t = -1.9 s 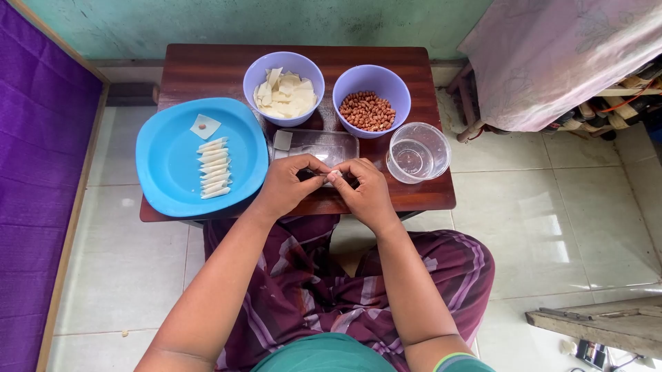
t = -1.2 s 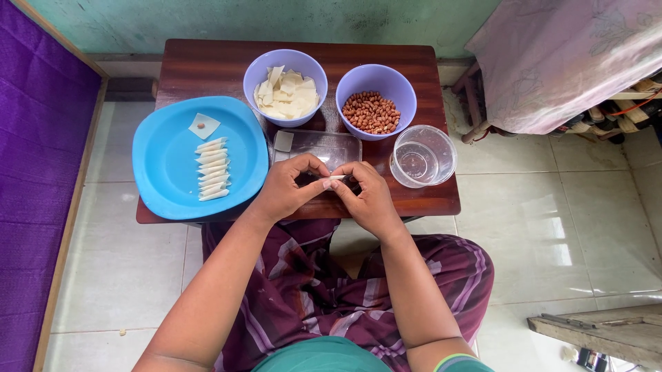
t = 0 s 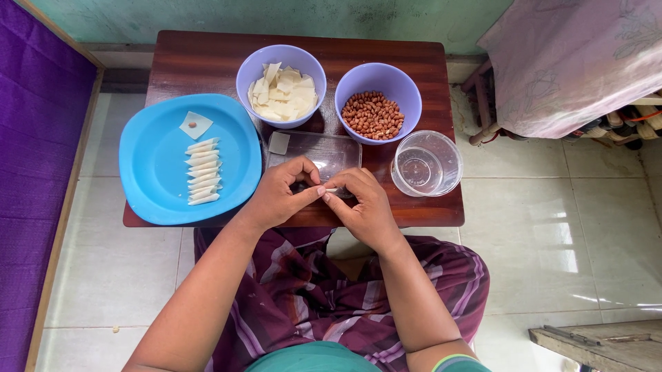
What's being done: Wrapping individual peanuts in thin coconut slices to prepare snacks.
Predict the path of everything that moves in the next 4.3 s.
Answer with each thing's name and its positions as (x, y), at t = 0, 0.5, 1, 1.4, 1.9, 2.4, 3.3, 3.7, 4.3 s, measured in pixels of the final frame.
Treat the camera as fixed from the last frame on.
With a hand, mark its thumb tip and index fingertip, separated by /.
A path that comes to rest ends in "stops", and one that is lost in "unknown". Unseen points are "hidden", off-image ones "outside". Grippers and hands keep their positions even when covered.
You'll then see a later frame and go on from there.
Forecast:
rolled white coconut slice: (328, 190) (324, 187) (325, 187) (327, 189) (327, 189) (327, 188) (326, 191) (269, 169) (188, 136)
left hand: (324, 191)/(319, 185) (324, 187)/(309, 182) (324, 191)/(306, 184) (325, 192)/(306, 184) (326, 192)/(306, 186) (326, 192)/(307, 186) (315, 188)/(318, 195) (263, 177)/(257, 170) (184, 144)/(181, 138)
right hand: (322, 193)/(324, 189) (325, 194)/(327, 184) (325, 194)/(328, 183) (327, 192)/(327, 184) (329, 193)/(328, 186) (331, 191)/(329, 185) (329, 194)/(329, 189) (278, 173)/(275, 163) (200, 140)/(192, 135)

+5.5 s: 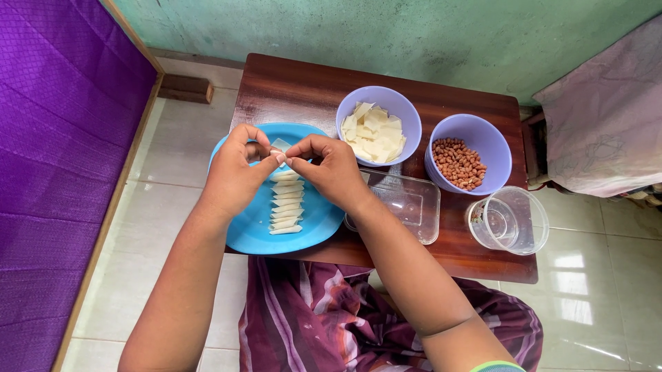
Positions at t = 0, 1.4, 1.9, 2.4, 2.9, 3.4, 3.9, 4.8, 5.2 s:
rolled white coconut slice: (281, 157) (287, 164) stops
left hand: (279, 159)/(268, 146) (279, 168)/(274, 155) (277, 168)/(275, 151) (277, 165)/(279, 148) (278, 167)/(282, 156) (279, 167)/(281, 156) (272, 167)/(278, 163) (259, 161)/(269, 154) (264, 146)/(273, 140)
right hand: (293, 163)/(289, 155) (290, 168)/(287, 158) (290, 167)/(287, 160) (295, 166)/(285, 160) (298, 167)/(286, 166) (298, 166)/(289, 168) (299, 166)/(289, 166) (308, 161)/(285, 145) (310, 157)/(284, 125)

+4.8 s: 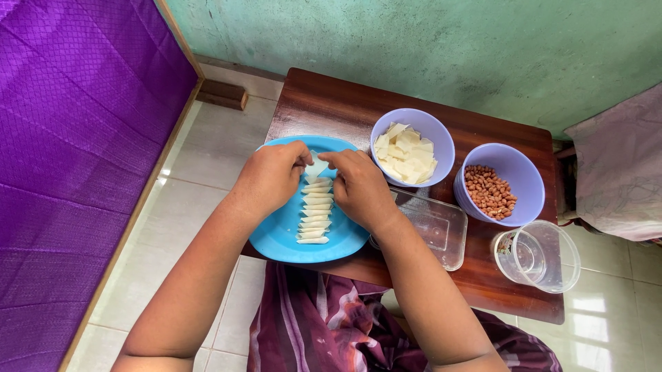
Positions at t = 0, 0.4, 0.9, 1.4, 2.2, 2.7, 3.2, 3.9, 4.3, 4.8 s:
square coconut slice with peanut: (317, 165) (317, 162) (319, 160) (318, 161) (319, 157) (318, 157) (322, 157) (338, 192) (430, 256) (481, 282)
left hand: (295, 169)/(305, 164) (300, 156)/(309, 151) (303, 153)/(311, 153) (301, 148)/(314, 145) (311, 144)/(315, 139) (310, 144)/(314, 142) (313, 151)/(313, 142) (318, 179)/(318, 179) (385, 223)/(391, 218) (434, 245)/(441, 245)
right hand: (343, 174)/(322, 156) (344, 171)/(324, 137) (342, 173)/(321, 137) (341, 175)/(325, 134) (341, 177)/(330, 126) (339, 178)/(329, 126) (335, 175)/(328, 124) (329, 182)/(318, 163) (399, 224)/(396, 212) (446, 251)/(449, 248)

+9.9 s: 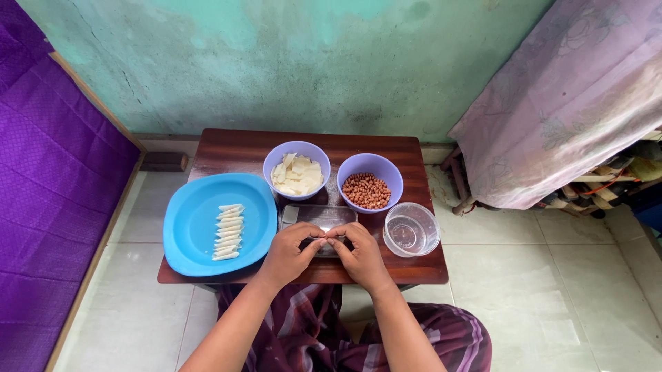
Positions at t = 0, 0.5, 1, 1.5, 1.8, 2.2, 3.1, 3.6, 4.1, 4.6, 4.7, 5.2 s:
right hand: (328, 239)/(328, 237) (327, 241)/(330, 239) (328, 242)/(330, 239) (328, 239)/(327, 232) (329, 239)/(329, 235) (329, 238)/(328, 235) (330, 231)/(329, 229) (334, 228)/(333, 226) (332, 229)/(332, 227) (329, 234)/(331, 231) stops

